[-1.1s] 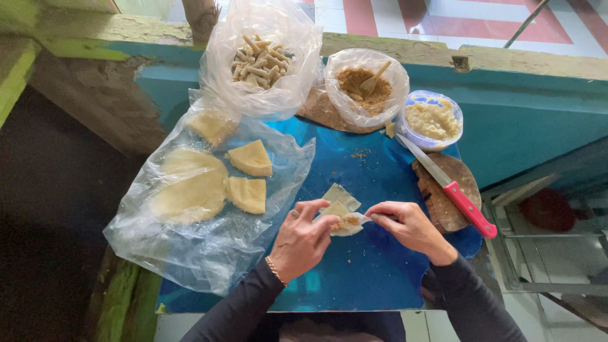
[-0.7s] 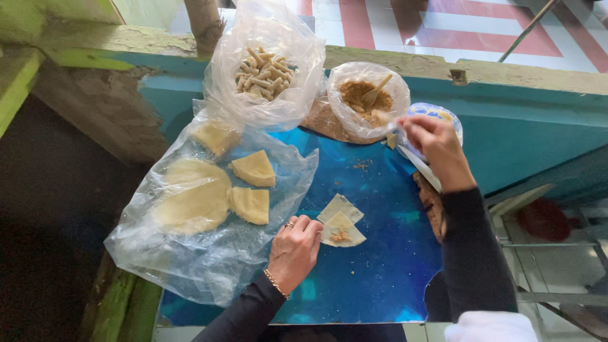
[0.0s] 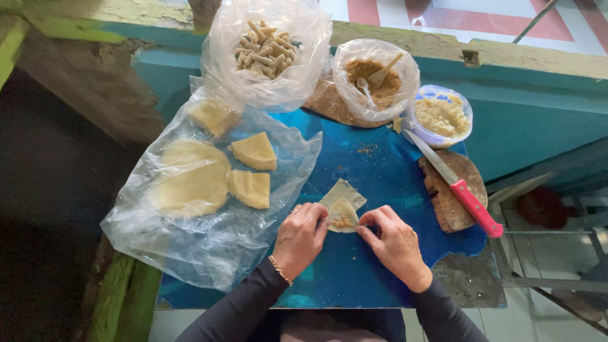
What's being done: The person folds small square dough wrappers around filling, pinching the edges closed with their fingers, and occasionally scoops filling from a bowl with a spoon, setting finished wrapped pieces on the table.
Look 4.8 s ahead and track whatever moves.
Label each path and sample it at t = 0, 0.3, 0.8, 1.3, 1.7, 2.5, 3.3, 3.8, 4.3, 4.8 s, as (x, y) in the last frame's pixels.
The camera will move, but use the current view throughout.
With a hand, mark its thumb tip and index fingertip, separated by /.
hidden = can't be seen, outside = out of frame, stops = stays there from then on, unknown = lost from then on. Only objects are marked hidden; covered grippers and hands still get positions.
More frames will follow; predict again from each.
left hand: (328, 222)/(324, 218) (333, 229)/(334, 214) (333, 232)/(336, 222) (336, 228)/(337, 224) (339, 216)/(337, 215) (340, 213)/(339, 214) (343, 211)/(341, 209) (341, 206)/(340, 206) (343, 208)/(339, 207) (339, 205)/(335, 200)
right hand: (359, 227)/(364, 222) (359, 227)/(361, 216) (349, 234)/(348, 219) (349, 228)/(346, 222) (347, 222)/(352, 215) (353, 219)/(354, 212) (350, 216)/(353, 212) (354, 213)/(355, 209) (354, 213)/(354, 207) (357, 213)/(350, 203)

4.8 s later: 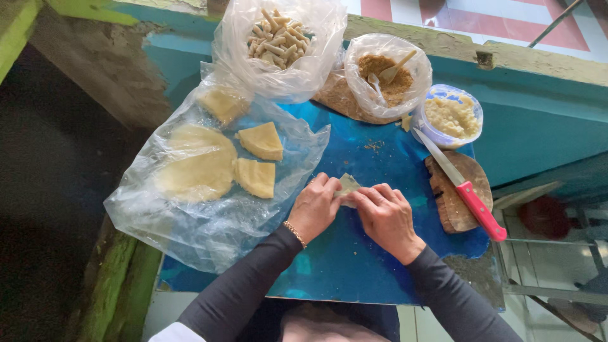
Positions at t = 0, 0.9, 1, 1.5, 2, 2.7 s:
dough wrapper with brown filling: (346, 198) (324, 45) hidden hidden hidden hidden
left hand: (341, 197)/(337, 191) (322, 192)/(321, 189) (323, 192)/(321, 189) (329, 193)/(324, 187) (330, 188)/(325, 184) (327, 187)/(322, 183)
right hand: (359, 205)/(352, 194) (343, 38)/(339, 27) (350, 15)/(343, 2) (435, 76)/(434, 71) (400, 73)/(403, 73) (386, 70)/(383, 72)

